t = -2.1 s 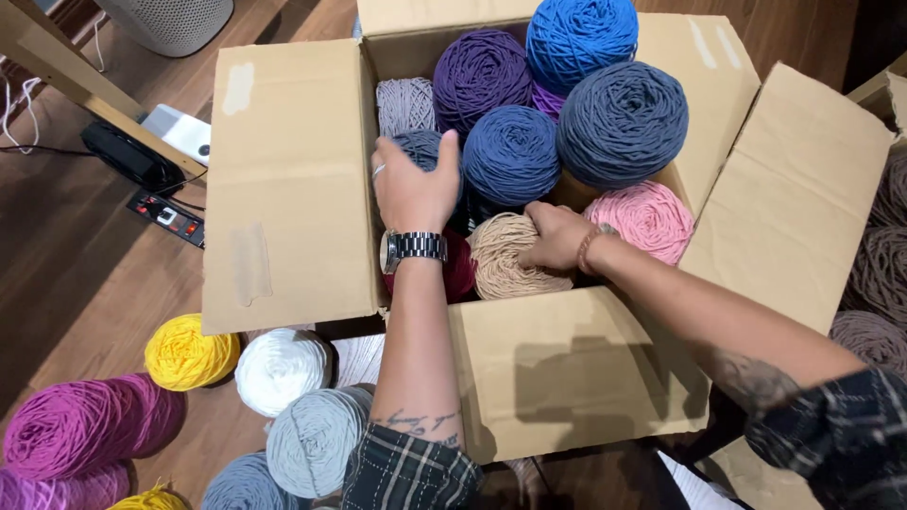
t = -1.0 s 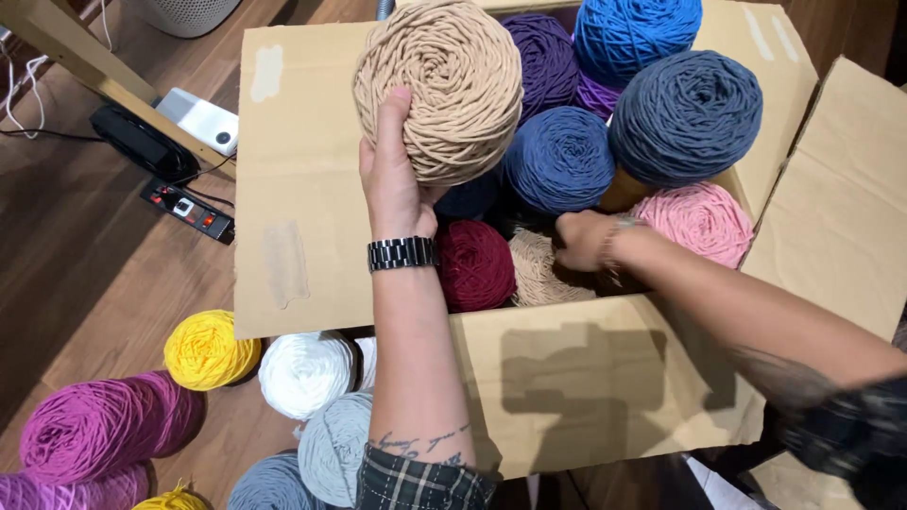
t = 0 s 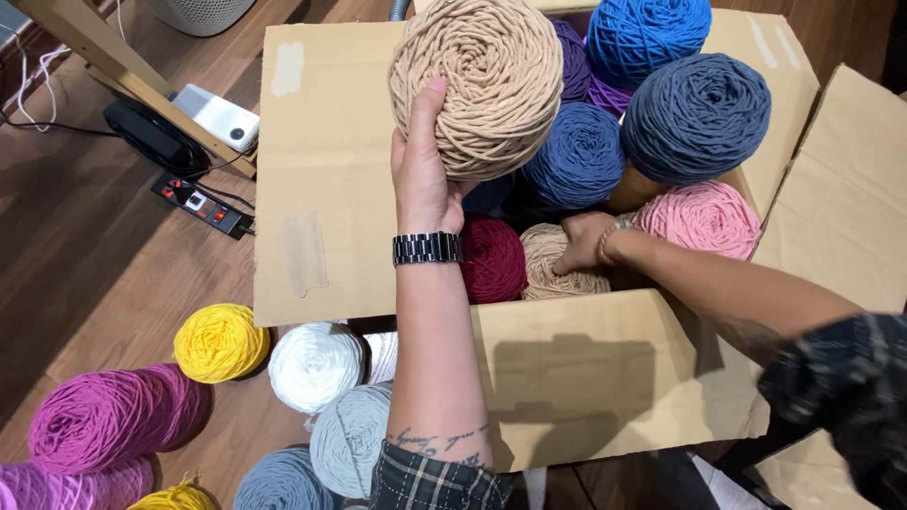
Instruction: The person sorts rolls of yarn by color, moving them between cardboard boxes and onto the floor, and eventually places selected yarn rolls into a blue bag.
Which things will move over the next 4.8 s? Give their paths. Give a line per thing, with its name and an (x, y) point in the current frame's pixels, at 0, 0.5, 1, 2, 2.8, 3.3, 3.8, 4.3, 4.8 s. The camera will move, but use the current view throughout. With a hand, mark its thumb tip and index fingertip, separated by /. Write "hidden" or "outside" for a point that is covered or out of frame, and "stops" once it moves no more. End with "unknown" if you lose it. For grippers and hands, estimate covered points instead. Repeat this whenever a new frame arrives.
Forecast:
large beige yarn roll: (476, 85) (470, 60) (734, 164) (852, 119) (893, 239) stops
beige yarn roll: (561, 264) (634, 232) outside outside outside outside outside outside outside
left hand: (431, 92)/(439, 94) (455, 79)/(448, 66) (851, 174)/(806, 140) outside outside outside outside outside outside
right hand: (558, 276)/(578, 247) (648, 258)/(681, 204) outside outside outside outside outside outside outside

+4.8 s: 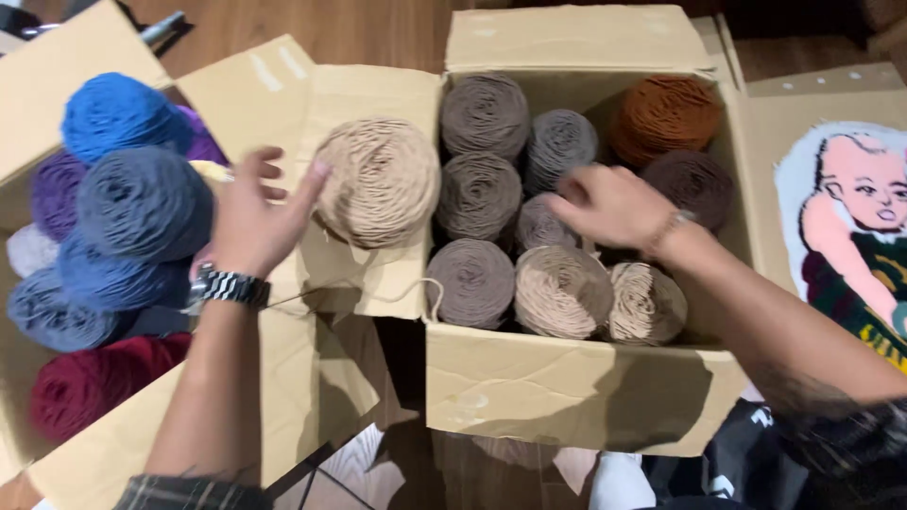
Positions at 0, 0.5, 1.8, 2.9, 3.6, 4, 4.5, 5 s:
large beige yarn roll: (376, 181) (293, 132) (20, 118) (336, 92) (318, 146) (265, 134) (258, 146) (216, 125)
left hand: (324, 168)/(279, 157) (234, 164)/(239, 164) outside (211, 193)/(220, 170) (243, 182)/(223, 129) (157, 160)/(219, 132) (129, 171)/(199, 137) (51, 112)/(129, 111)
right hand: (553, 207)/(568, 206) (322, 95)/(353, 124) outside/(349, 25) (348, 106)/(325, 88) (330, 124)/(290, 131) (288, 125)/(204, 164) (337, 153)/(354, 171) (225, 239)/(263, 254)

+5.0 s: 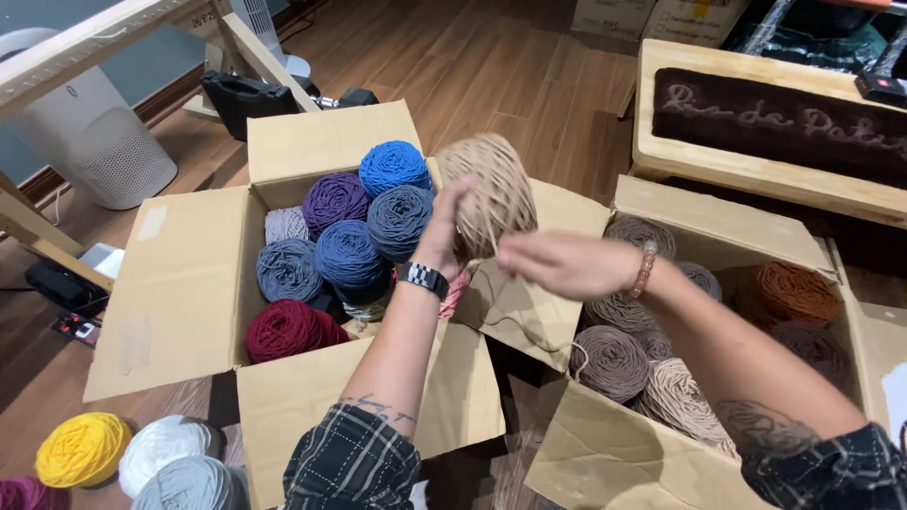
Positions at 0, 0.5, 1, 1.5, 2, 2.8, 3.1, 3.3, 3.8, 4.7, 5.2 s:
large beige yarn roll: (486, 194) (518, 217) (506, 214) (537, 249) (526, 218) (525, 221) (529, 221) (538, 224) (560, 228) (658, 262) (794, 371)
left hand: (473, 160)/(458, 171) (541, 207)/(491, 175) (470, 186)/(496, 191) (539, 277)/(521, 189) (528, 272)/(511, 178) (541, 274)/(527, 206) (542, 274)/(532, 204) (552, 277)/(543, 207) (567, 279)/(572, 215) (638, 315)/(684, 248) (786, 424)/(793, 292)
right hand: (509, 256)/(506, 278) (553, 150)/(565, 170) (546, 251)/(557, 264) (570, 207)/(568, 208) (572, 190)/(567, 178) (570, 215)/(565, 204) (584, 211)/(582, 211) (592, 213)/(587, 213) (610, 229)/(612, 230) (720, 263)/(738, 273) (813, 367)/(803, 322)

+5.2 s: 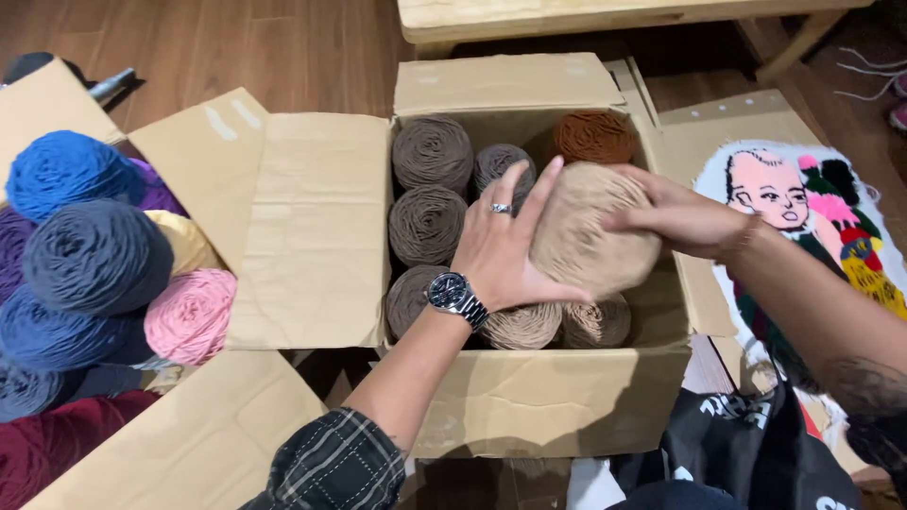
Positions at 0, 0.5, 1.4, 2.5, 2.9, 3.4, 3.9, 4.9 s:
large beige yarn roll: (592, 229) (612, 303) (608, 309) hidden hidden hidden hidden hidden
slate blue yarn roll: (96, 256) (96, 256) (96, 256) (106, 253) outside outside outside outside
light pink yarn roll: (190, 315) (190, 315) (190, 315) (190, 315) (190, 315) (189, 328) (51, 200) (103, 211)
grayish beige yarn roll: hidden hidden hidden hidden (201, 356) (201, 356) (201, 356) (28, 391)
left hand: (588, 297)/(559, 154) (539, 307)/(531, 265) (535, 308)/(529, 266) (75, 269)/(82, 295) outside outside outside outside
right hand: (603, 222)/(592, 171) (596, 299)/(599, 269) (579, 312)/(619, 277) (109, 226)/(170, 202) (9, 232)/(14, 237) (177, 333)/(182, 289) (72, 187)/(93, 194) (182, 319)/(190, 317)

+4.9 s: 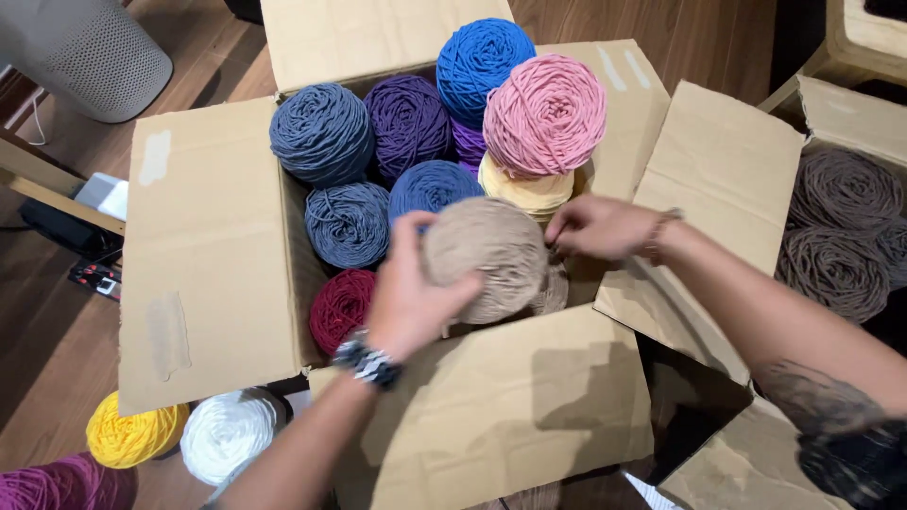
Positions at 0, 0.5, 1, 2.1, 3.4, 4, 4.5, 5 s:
grayish beige yarn roll: (485, 259) (387, 210) (405, 232) (903, 274) (864, 253) (836, 241) (824, 245) (821, 248)
beige yarn roll: (551, 288) (523, 288) (508, 268) outside outside outside stops
small taupe yarn roll: outside outside outside outside outside (732, 305) (791, 311) (900, 223)
left hand: (481, 279)/(440, 218) (373, 220)/(321, 197) (399, 246)/(341, 214) outside/(827, 229) (881, 254)/(818, 236) (854, 241)/(789, 226) (833, 243)/(780, 229) (837, 245)/(780, 230)
right hand: (564, 246)/(554, 245) (535, 302)/(532, 266) (535, 275)/(508, 233) outside outside (765, 313)/(770, 316) (833, 308)/(832, 302) outside

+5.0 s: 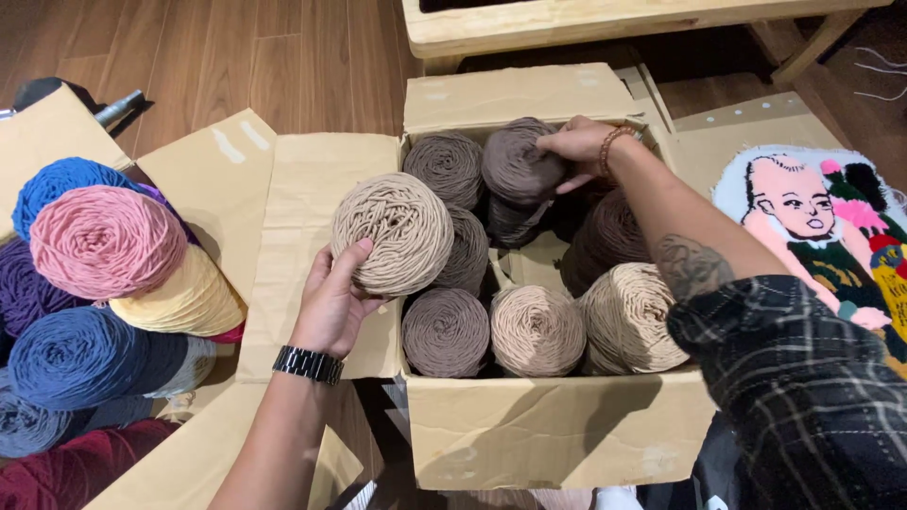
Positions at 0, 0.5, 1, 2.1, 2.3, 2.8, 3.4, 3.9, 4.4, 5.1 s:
grayish beige yarn roll: (391, 234) (400, 234) (446, 234) (621, 150) (681, 157) (768, 201) (651, 127) (645, 127) (645, 127) hidden
left hand: (368, 236)/(355, 234) (378, 237)/(363, 233) (432, 237)/(399, 218) (515, 276)/(501, 254) (525, 272)/(516, 251) (605, 251)/(587, 243) (603, 194)/(582, 224) (648, 214)/(594, 229) (595, 299)/(563, 295) (87, 264)/(127, 276)
right hand: (532, 153)/(553, 153) (537, 188)/(533, 158) (546, 173)/(543, 151) (654, 131)/(619, 124) (724, 137)/(679, 136) (814, 185)/(775, 181) (692, 95)/(686, 123) (683, 201)/(703, 189) (549, 214)/(551, 179) (236, 184)/(235, 183)

